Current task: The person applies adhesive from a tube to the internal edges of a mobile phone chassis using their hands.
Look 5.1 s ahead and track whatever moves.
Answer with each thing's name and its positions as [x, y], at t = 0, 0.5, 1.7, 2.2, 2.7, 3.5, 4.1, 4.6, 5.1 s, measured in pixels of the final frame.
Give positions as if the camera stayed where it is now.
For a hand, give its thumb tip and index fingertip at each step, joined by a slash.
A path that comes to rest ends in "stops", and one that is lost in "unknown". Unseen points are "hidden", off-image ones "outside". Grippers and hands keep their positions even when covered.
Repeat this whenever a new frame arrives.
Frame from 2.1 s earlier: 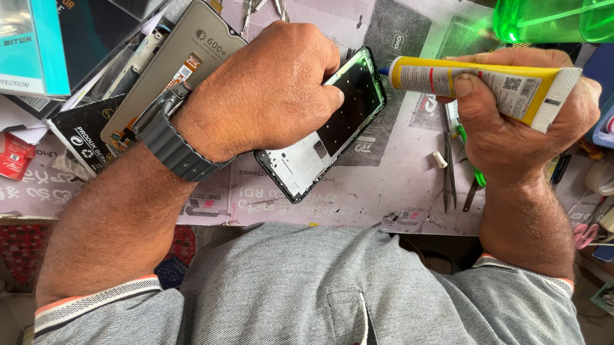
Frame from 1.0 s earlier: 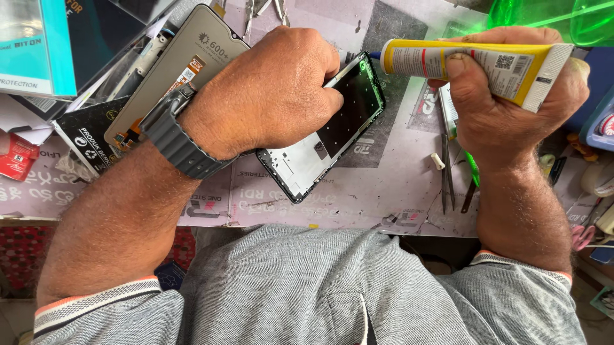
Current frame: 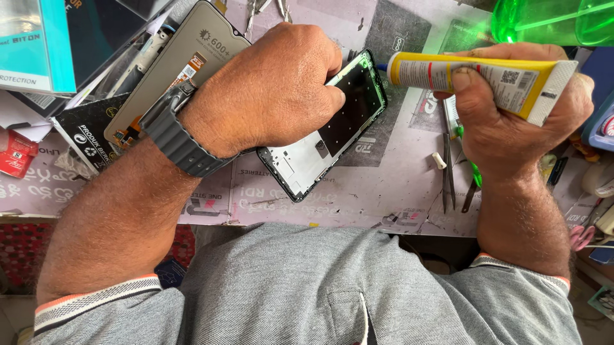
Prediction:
yellow adhesive tube: [479, 79] [477, 71] [475, 64] [476, 67] [478, 63] [484, 63] [482, 60] [488, 58] [484, 66]
open phone chassis: [322, 127] [322, 126] [323, 128] [323, 130] [326, 129] [327, 125] [327, 126] [330, 120] [334, 119]
left hand: [323, 92]/[315, 93] [324, 91]/[318, 89] [326, 94]/[317, 93] [329, 92]/[318, 94] [332, 91]/[317, 95] [330, 90]/[317, 93] [331, 89]/[316, 96] [334, 58]/[313, 93] [337, 57]/[316, 90]
right hand: [463, 82]/[483, 66] [462, 80]/[478, 61] [464, 58]/[478, 49] [469, 56]/[484, 47] [468, 59]/[481, 47] [476, 57]/[484, 48] [472, 56]/[481, 47] [479, 55]/[492, 43] [473, 63]/[493, 48]

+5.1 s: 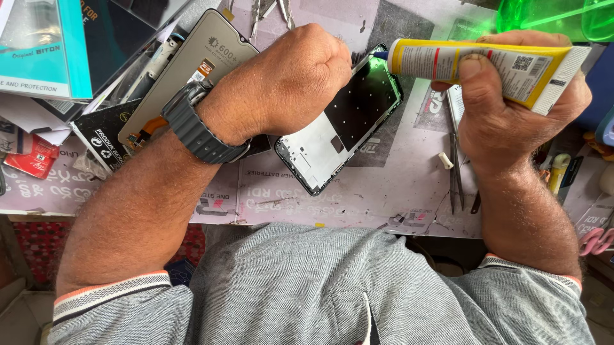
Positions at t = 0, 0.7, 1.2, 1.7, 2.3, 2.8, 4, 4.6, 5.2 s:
yellow adhesive tube: [485, 66] [485, 58] [488, 54] [473, 71] [472, 72] [488, 53] [474, 71] [460, 87] [473, 75]
right hand: [474, 63]/[494, 48] [479, 58]/[496, 38] [483, 50]/[492, 36] [468, 68]/[481, 54] [470, 65]/[486, 53] [482, 45]/[492, 39] [467, 67]/[494, 49] [455, 84]/[466, 74] [466, 69]/[482, 57]

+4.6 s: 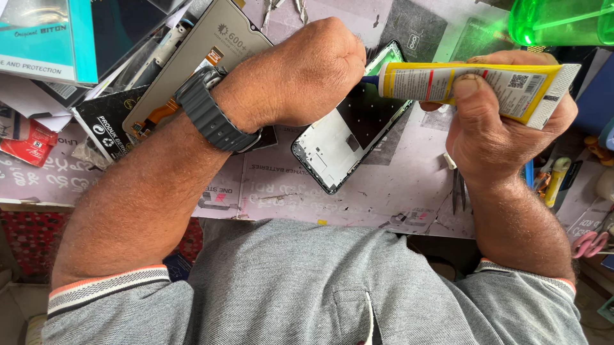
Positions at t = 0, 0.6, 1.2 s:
yellow adhesive tube: [475, 86] [487, 75] [467, 97]
right hand: [471, 83]/[482, 73] [481, 68]/[498, 56] [463, 96]/[480, 80]

